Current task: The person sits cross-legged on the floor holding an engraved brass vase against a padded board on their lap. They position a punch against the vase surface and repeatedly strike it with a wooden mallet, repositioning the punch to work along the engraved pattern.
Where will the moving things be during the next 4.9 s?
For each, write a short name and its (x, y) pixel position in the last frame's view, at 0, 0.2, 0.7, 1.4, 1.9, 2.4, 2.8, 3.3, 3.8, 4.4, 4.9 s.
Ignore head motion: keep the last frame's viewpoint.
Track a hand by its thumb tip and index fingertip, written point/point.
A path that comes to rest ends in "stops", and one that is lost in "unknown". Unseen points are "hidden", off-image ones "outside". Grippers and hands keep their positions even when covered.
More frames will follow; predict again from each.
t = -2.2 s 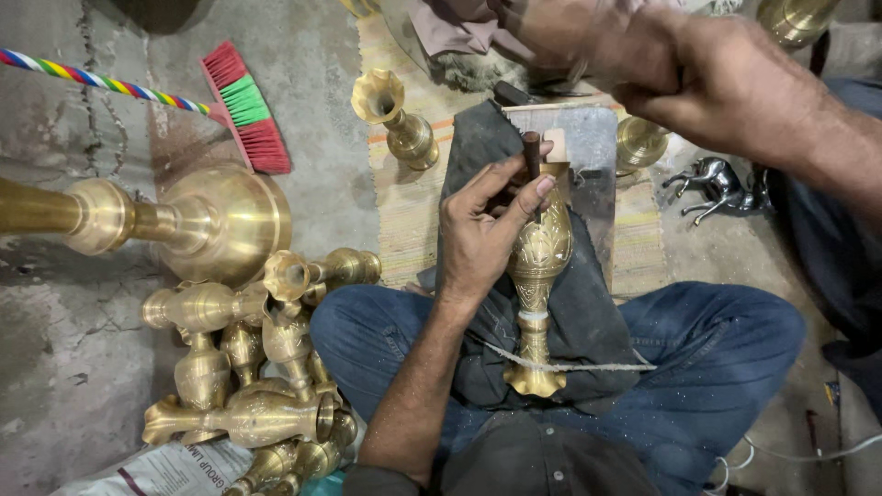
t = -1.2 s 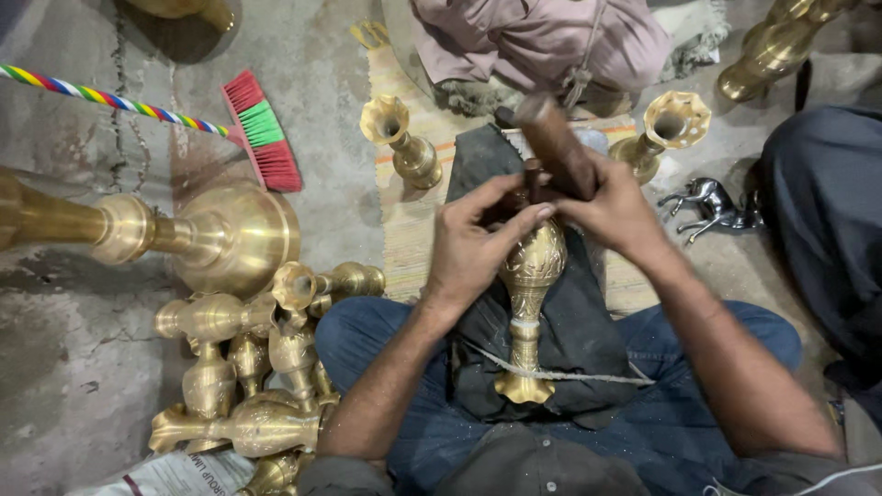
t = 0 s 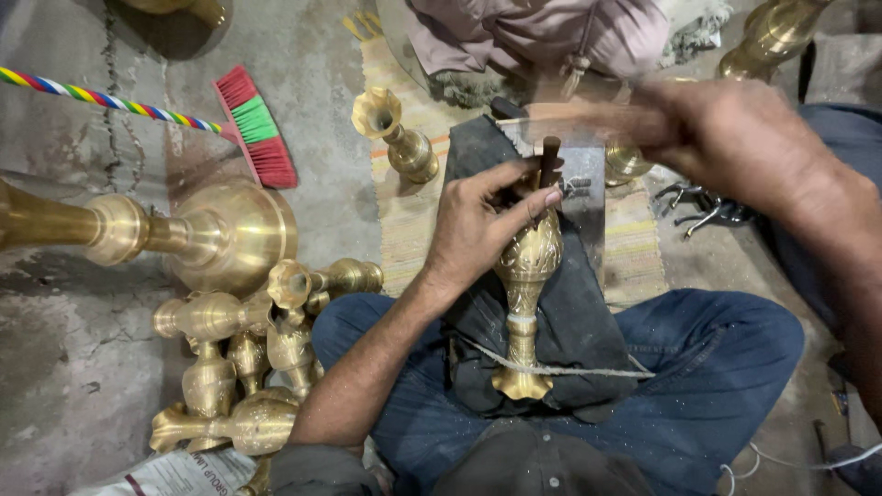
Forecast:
dark metal punch: (547, 168) (545, 165) (546, 167) (546, 164) (544, 166) (547, 169) (548, 168) (547, 167) (548, 170) (547, 175) (526, 179)
wooden mallet: (613, 121) (630, 92) (614, 118) (641, 77) (640, 69) (617, 101) (649, 65) (616, 92) (609, 123) (599, 127) (577, 97)
left hand: (553, 198)/(541, 168) (549, 198)/(538, 164) (550, 200)/(540, 163) (550, 199)/(545, 162) (549, 198)/(552, 161) (550, 203)/(539, 169) (549, 201)/(544, 166) (547, 201)/(543, 169) (546, 200)/(541, 165) (544, 207)/(542, 176) (534, 206)/(528, 170)
right hand: (648, 151)/(645, 80) (648, 141)/(651, 83) (649, 153)/(645, 89) (640, 144)/(641, 106) (638, 139)/(648, 97) (641, 151)/(641, 104) (637, 142)/(637, 93) (655, 143)/(668, 104) (642, 153)/(636, 95) (631, 156)/(627, 118) (622, 118)/(621, 68)

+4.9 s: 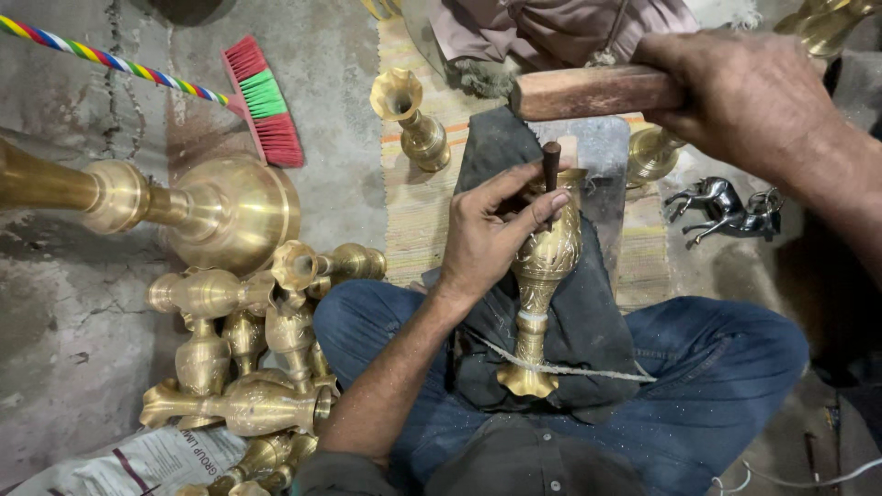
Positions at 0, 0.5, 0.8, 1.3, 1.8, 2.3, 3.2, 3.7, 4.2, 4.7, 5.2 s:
dark metal punch: (551, 174) (552, 174) (553, 169) (554, 168) (554, 171) (554, 173) (570, 162) (570, 163) (574, 162) stops
wooden mallet: (606, 92) (604, 116) (631, 49) (688, 50) (657, 67) (637, 90) (650, 94) (682, 69) (630, 120) (651, 95) (660, 89)
left hand: (557, 202)/(554, 164) (558, 198)/(556, 165) (560, 200)/(554, 166) (561, 197)/(557, 160) (560, 197)/(559, 159) (559, 202)/(564, 169) (572, 196)/(582, 163) (568, 195)/(574, 172) (572, 193)/(583, 162) stops
right hand: (652, 118)/(655, 66) (654, 127)/(644, 81) (670, 114)/(680, 76) (656, 117)/(669, 98) (660, 122)/(674, 90) (667, 129)/(684, 119) (653, 144)/(664, 92) (661, 113)/(672, 86) (662, 145)/(665, 100) (666, 137)/(675, 93) (681, 132)/(688, 87)

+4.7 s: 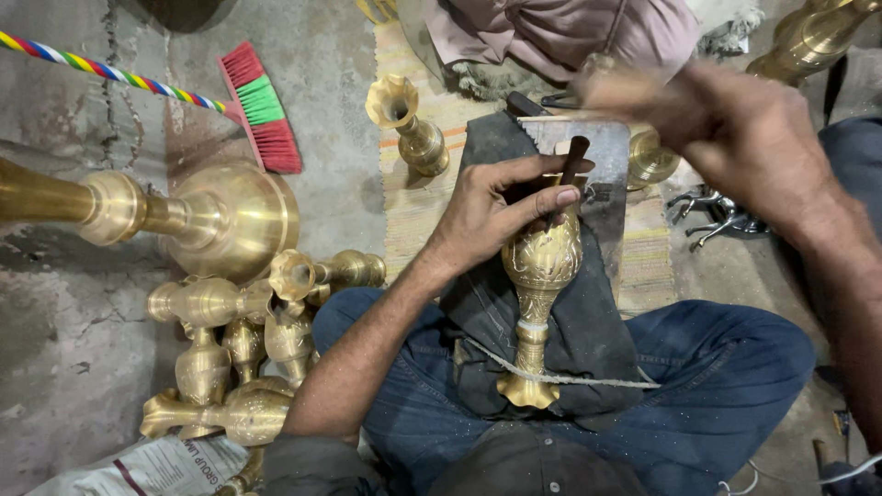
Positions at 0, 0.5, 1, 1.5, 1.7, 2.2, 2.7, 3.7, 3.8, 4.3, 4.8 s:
dark metal punch: (571, 167) (574, 168) (575, 168) (478, 214) (466, 221) (541, 159) (564, 164) (566, 165) (564, 165) (557, 159) (559, 156)
wooden mallet: (648, 99) (657, 92) (722, 87) (564, 205) (575, 201) (601, 184) (624, 111) (660, 88) (629, 134) (661, 87) (656, 91)
left hand: (569, 200)/(580, 168) (569, 200)/(579, 170) (572, 201)/(583, 169) (489, 219)/(487, 190) (475, 225)/(475, 200) (550, 182)/(546, 156) (568, 195)/(569, 155) (569, 195)/(566, 159) (567, 192)/(563, 154) stops
right hand: (663, 142)/(672, 97) (679, 137)/(685, 90) (674, 122)/(697, 91) (548, 273)/(574, 165) (548, 272)/(561, 161) (572, 222)/(582, 164) (638, 165)/(650, 117) (656, 155)/(666, 104) (662, 184)/(656, 114) (656, 136)/(679, 107) (663, 142)/(673, 89)

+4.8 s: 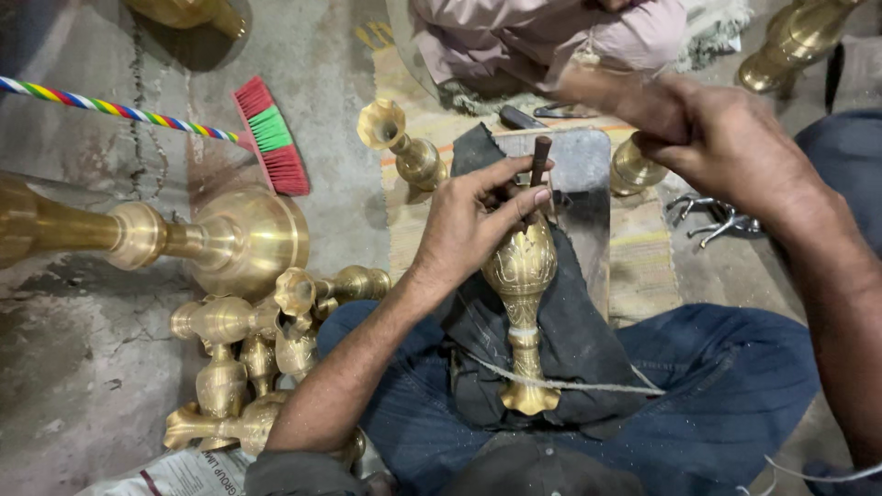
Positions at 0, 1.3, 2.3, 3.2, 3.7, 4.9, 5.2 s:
wooden mallet: (634, 101) (633, 78) (609, 117) (625, 81) (646, 67) (639, 81) (611, 130)
right hand: (644, 149)/(651, 98) (633, 152)/(638, 88) (638, 160)/(640, 101) (634, 139)/(645, 104) (637, 139)/(648, 89) (636, 162)/(652, 131) (645, 167)/(642, 106)

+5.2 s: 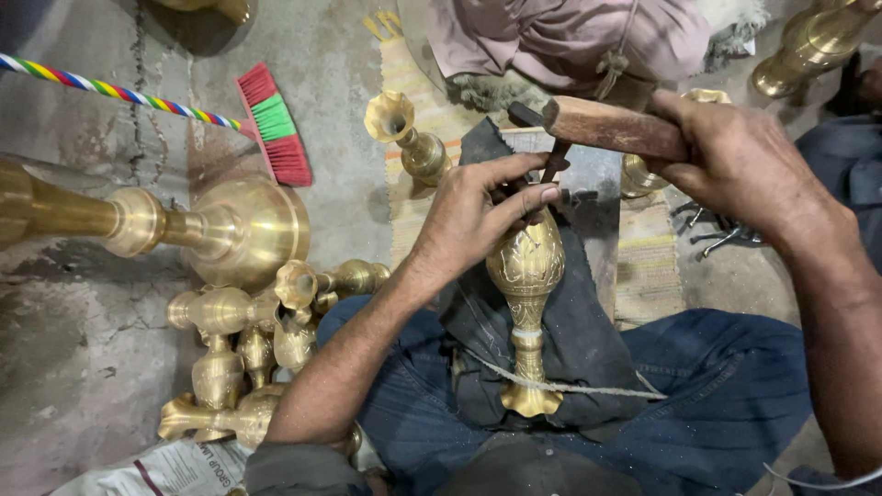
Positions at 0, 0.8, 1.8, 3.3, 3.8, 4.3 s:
engraved brass vase: (526, 281) (526, 281) (526, 281) (526, 281) (527, 272) (554, 283)
wooden mallet: (624, 131) (687, 81) hidden (657, 299) (584, 123) (576, 138)
left hand: (552, 195)/(551, 158) (549, 193)/(554, 161) outside (514, 430)/(526, 404) (566, 414)/(566, 374) (545, 407)/(566, 391)
right hand: (657, 170)/(656, 107) (660, 162)/(672, 108) (834, 397)/(849, 367) (615, 314)/(629, 308) (555, 158)/(551, 111) (581, 192)/(571, 145)

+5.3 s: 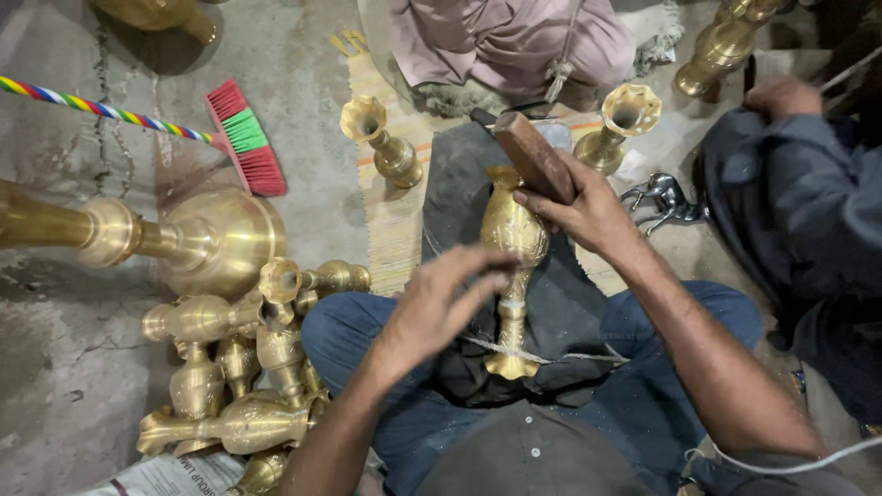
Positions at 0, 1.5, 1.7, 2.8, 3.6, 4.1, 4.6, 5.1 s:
engraved brass vase: (517, 248) (516, 267) stops
wooden mallet: (540, 163) (616, 164) (607, 183) (617, 180) (619, 182) (630, 169) (610, 172) (615, 170)
left hand: (501, 284)/(509, 253) (536, 234)/(533, 194) (535, 234)/(534, 189) (530, 227)/(535, 190) (532, 229)/(539, 193) (542, 227)/(536, 187) (535, 224)/(533, 183) (536, 223)/(532, 186)
right hand: (522, 200)/(530, 169) (638, 184)/(653, 151) (643, 188)/(665, 169) (658, 199)/(670, 173) (654, 200)/(665, 170) (632, 192)/(645, 151) (652, 185)/(655, 163) (654, 184)/(663, 157)

